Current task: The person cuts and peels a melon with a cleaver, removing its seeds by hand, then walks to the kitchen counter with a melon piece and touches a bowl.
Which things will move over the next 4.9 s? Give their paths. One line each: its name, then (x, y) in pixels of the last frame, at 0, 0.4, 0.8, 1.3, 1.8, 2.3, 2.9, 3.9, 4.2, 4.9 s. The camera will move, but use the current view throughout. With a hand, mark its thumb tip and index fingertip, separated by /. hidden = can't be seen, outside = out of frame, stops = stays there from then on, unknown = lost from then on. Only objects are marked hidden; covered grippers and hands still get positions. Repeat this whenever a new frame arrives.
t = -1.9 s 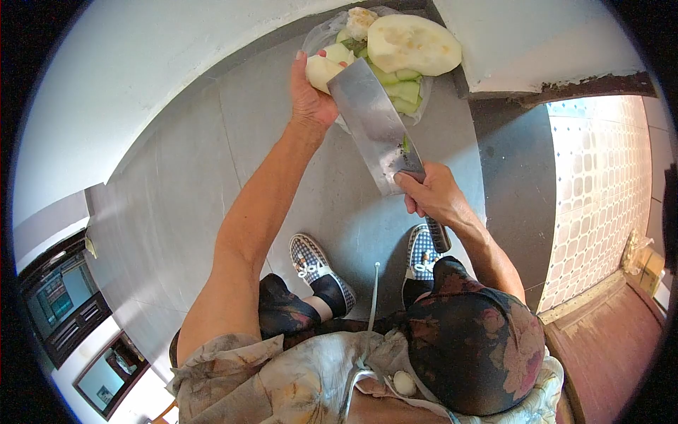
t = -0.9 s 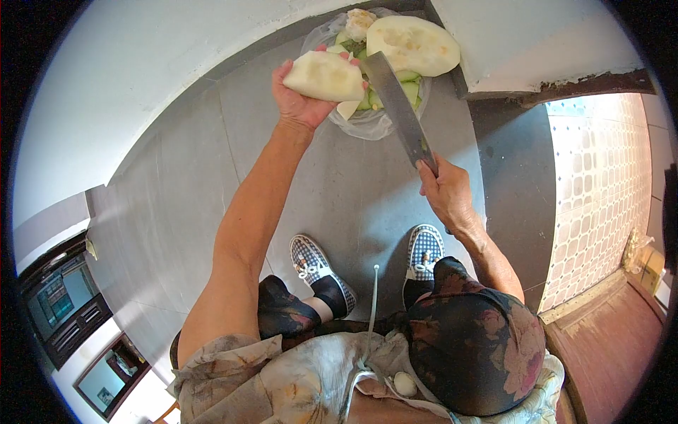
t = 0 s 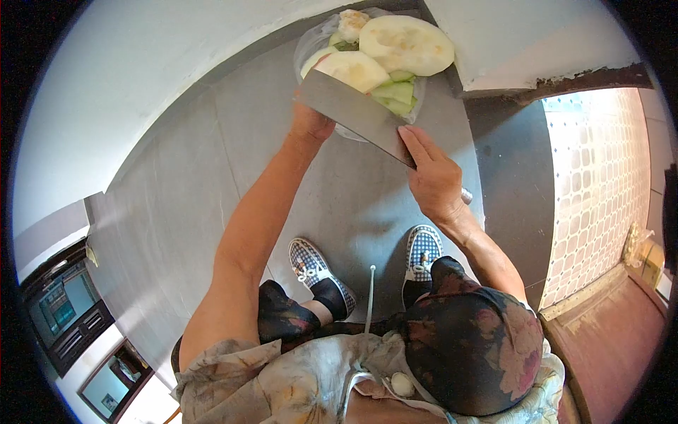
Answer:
steel cleaver: (362, 118) (357, 113) (357, 114) (353, 107) (399, 102) (405, 97) (417, 112) (414, 103) (373, 109) (366, 117)
peeled pale melon piece: (351, 72) (353, 74) (352, 75) (339, 69) (328, 78) (336, 81) (338, 80) (342, 82) (347, 76) (352, 77)
left hand: (331, 74)/(337, 56) (334, 79)/(332, 63) (338, 86)/(331, 71) (344, 95)/(330, 78) (322, 83)/(313, 72) (327, 84)/(322, 70) (325, 82)/(323, 67) (332, 80)/(331, 66) (326, 72)/(334, 64) (325, 83)/(334, 78)
right hand: (413, 156)/(406, 131) (409, 154)/(399, 130) (410, 155)/(399, 131) (408, 147)/(401, 124) (440, 138)/(430, 121) (424, 148)/(424, 149) (437, 149)/(437, 152) (438, 149)/(442, 151) (423, 157)/(417, 133) (424, 157)/(408, 133)

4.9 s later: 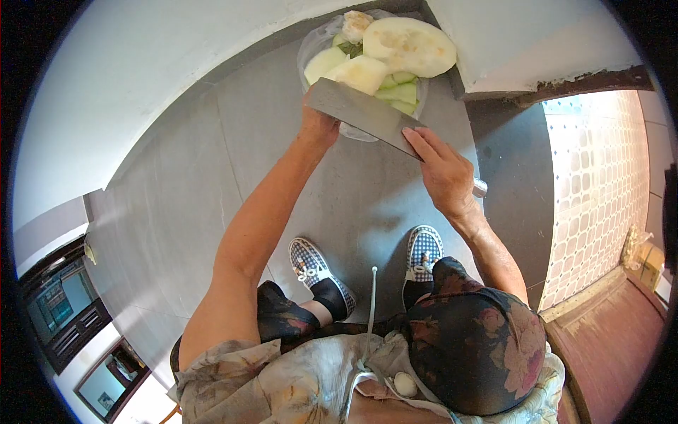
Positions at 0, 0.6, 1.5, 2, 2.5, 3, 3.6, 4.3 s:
steel cleaver: (370, 117) (368, 116) (377, 83) (414, 97) (409, 115) stops
peeled pale melon piece: (356, 77) (351, 89) (358, 116) (348, 102) (332, 78) (341, 66) (339, 51) (270, 65)
left hand: (329, 82)/(338, 78) (328, 88)/(342, 88) (350, 114)/(363, 96) (341, 95)/(354, 81) (324, 71)/(335, 60) (299, 47)/(341, 43) (326, 38)/(343, 38) (259, 55)/(278, 53)
right hand: (427, 157)/(411, 133) (419, 137)/(409, 121) (406, 116)/(412, 114) (442, 139)/(443, 133) (451, 138)/(446, 121) (441, 152)/(436, 123) (435, 159)/(425, 136) (314, 240)/(288, 179)

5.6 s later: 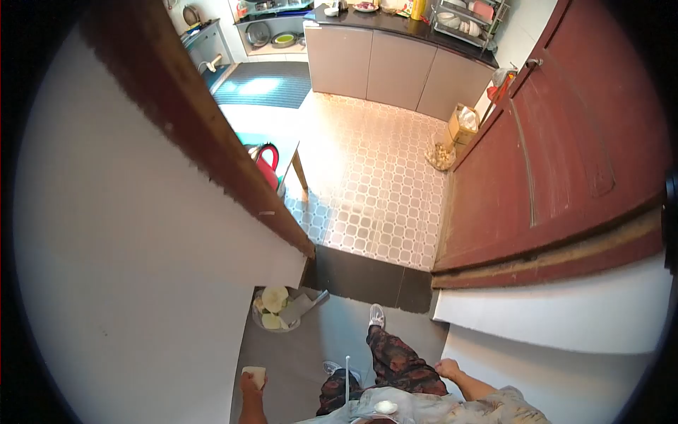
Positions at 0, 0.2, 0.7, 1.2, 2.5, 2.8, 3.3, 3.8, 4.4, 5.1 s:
peeled pale melon piece: (254, 376) (260, 372) (275, 334) hidden (305, 112) (305, 104) (293, 103) (247, 89) (230, 72) (216, 74)
left hand: (248, 373)/(249, 369) (255, 369)/(254, 365) (272, 336)/(268, 338) (277, 299)/(280, 302) (277, 112)/(279, 116) (302, 102)/(302, 108) (290, 101)/(294, 106) (244, 87)/(247, 93) (228, 69)/(229, 76) (214, 72)/(216, 79)
right hand: (434, 370)/(433, 369) (449, 354)/(446, 354) (451, 253)/(447, 252) (456, 234)/(455, 237) (350, 63)/(350, 66) (323, 51)/(323, 54) (293, 48)/(294, 50) (274, 41)/(274, 44) stops

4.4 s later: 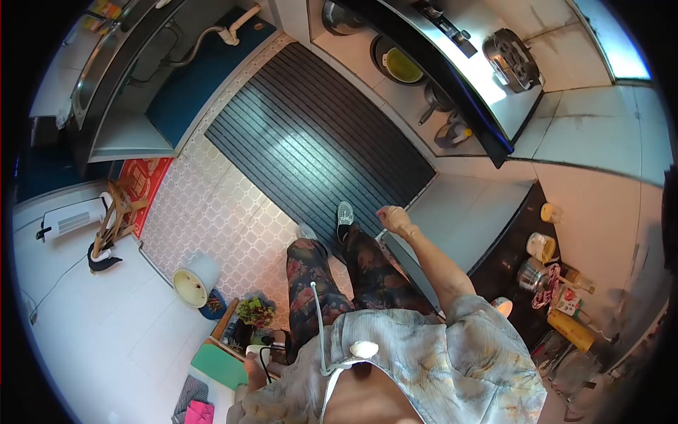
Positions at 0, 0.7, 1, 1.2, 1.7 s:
peeled pale melon piece: (258, 354) (221, 301) (225, 291) (236, 284) (243, 250)
left hand: (255, 354)/(256, 350) (216, 294)/(221, 295) (221, 281)/(226, 285) (232, 274)/(236, 278) (238, 244)/(239, 247)
right hand: (381, 214)/(378, 214) (383, 100)/(387, 105) (385, 73)/(390, 75) (386, 70)/(392, 66) (394, 62)/(398, 60)

